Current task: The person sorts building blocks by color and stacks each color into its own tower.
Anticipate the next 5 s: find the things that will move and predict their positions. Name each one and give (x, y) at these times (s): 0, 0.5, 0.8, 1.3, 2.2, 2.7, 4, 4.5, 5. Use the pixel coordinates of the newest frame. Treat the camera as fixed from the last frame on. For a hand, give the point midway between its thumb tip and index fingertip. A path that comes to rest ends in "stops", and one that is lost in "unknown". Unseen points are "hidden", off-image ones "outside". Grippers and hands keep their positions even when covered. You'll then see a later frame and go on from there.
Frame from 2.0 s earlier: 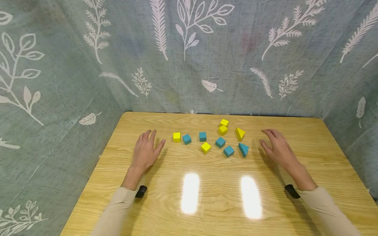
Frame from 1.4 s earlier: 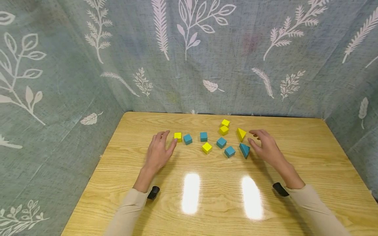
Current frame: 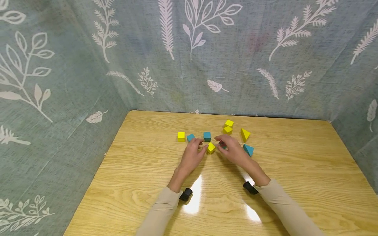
yellow cube: (211, 148) (211, 148) (211, 148) (210, 152) (202, 160) (195, 165) (190, 168) stops
left hand: (202, 144) (205, 147) (206, 147) (205, 152) (198, 162) (192, 167) (187, 170) stops
right hand: (211, 143) (206, 146) (207, 147) (209, 152) (198, 163) (192, 168) (185, 147) (178, 137) (176, 136)

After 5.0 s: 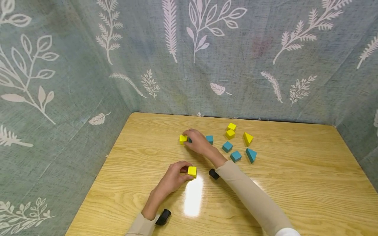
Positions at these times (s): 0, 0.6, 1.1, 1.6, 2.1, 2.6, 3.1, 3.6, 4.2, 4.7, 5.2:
yellow cube: (183, 140) (182, 140) (190, 146) (199, 157) (203, 168) (201, 172) stops
right hand: (178, 139) (178, 140) (186, 147) (195, 158) (199, 170) (196, 174) (197, 168) (211, 146) (223, 134) (224, 135) (225, 137)

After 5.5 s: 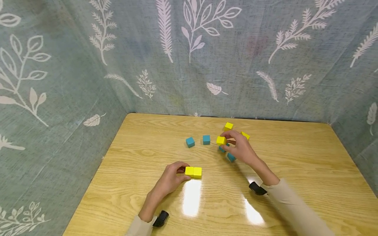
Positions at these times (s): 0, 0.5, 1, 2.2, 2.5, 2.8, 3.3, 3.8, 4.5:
yellow cube: (221, 141) (211, 151) (199, 163) (189, 169) stops
right hand: (217, 142) (207, 153) (196, 165) (184, 172) (184, 172) (188, 167) (202, 147) (212, 134) (220, 126)

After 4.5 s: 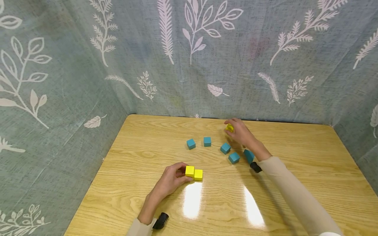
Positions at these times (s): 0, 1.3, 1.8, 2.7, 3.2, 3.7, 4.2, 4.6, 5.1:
yellow cube: (230, 128) (230, 135) (224, 145) (206, 167) (200, 170) stops
right hand: (221, 128) (224, 135) (219, 146) (200, 168) (194, 172) (192, 173) (208, 158) (222, 145) (234, 136)

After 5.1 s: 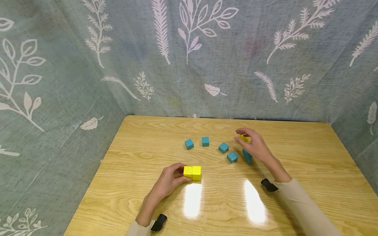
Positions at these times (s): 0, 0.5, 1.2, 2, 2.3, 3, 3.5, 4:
yellow triangular block: (245, 138) (244, 137) (240, 140) (232, 144) (225, 148) (206, 159) (195, 167) (192, 169)
right hand: (232, 135) (240, 135) (235, 140) (227, 146) (221, 149) (202, 162) (190, 170) (184, 173)

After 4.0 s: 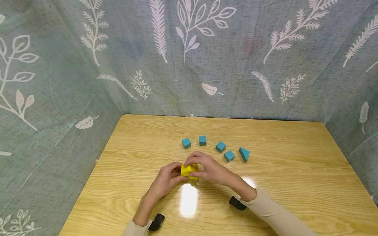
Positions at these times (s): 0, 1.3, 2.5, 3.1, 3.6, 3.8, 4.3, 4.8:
teal cube: (229, 156) (229, 156) (229, 156) (229, 156) (230, 156) (230, 156) (231, 162) (232, 171)
left hand: (184, 174) (188, 168) (225, 162) (227, 158) (225, 157) (225, 157) (226, 164) (228, 172)
right hand: (182, 173) (200, 165) (229, 159) (230, 154) (228, 155) (228, 157) (228, 163) (229, 173)

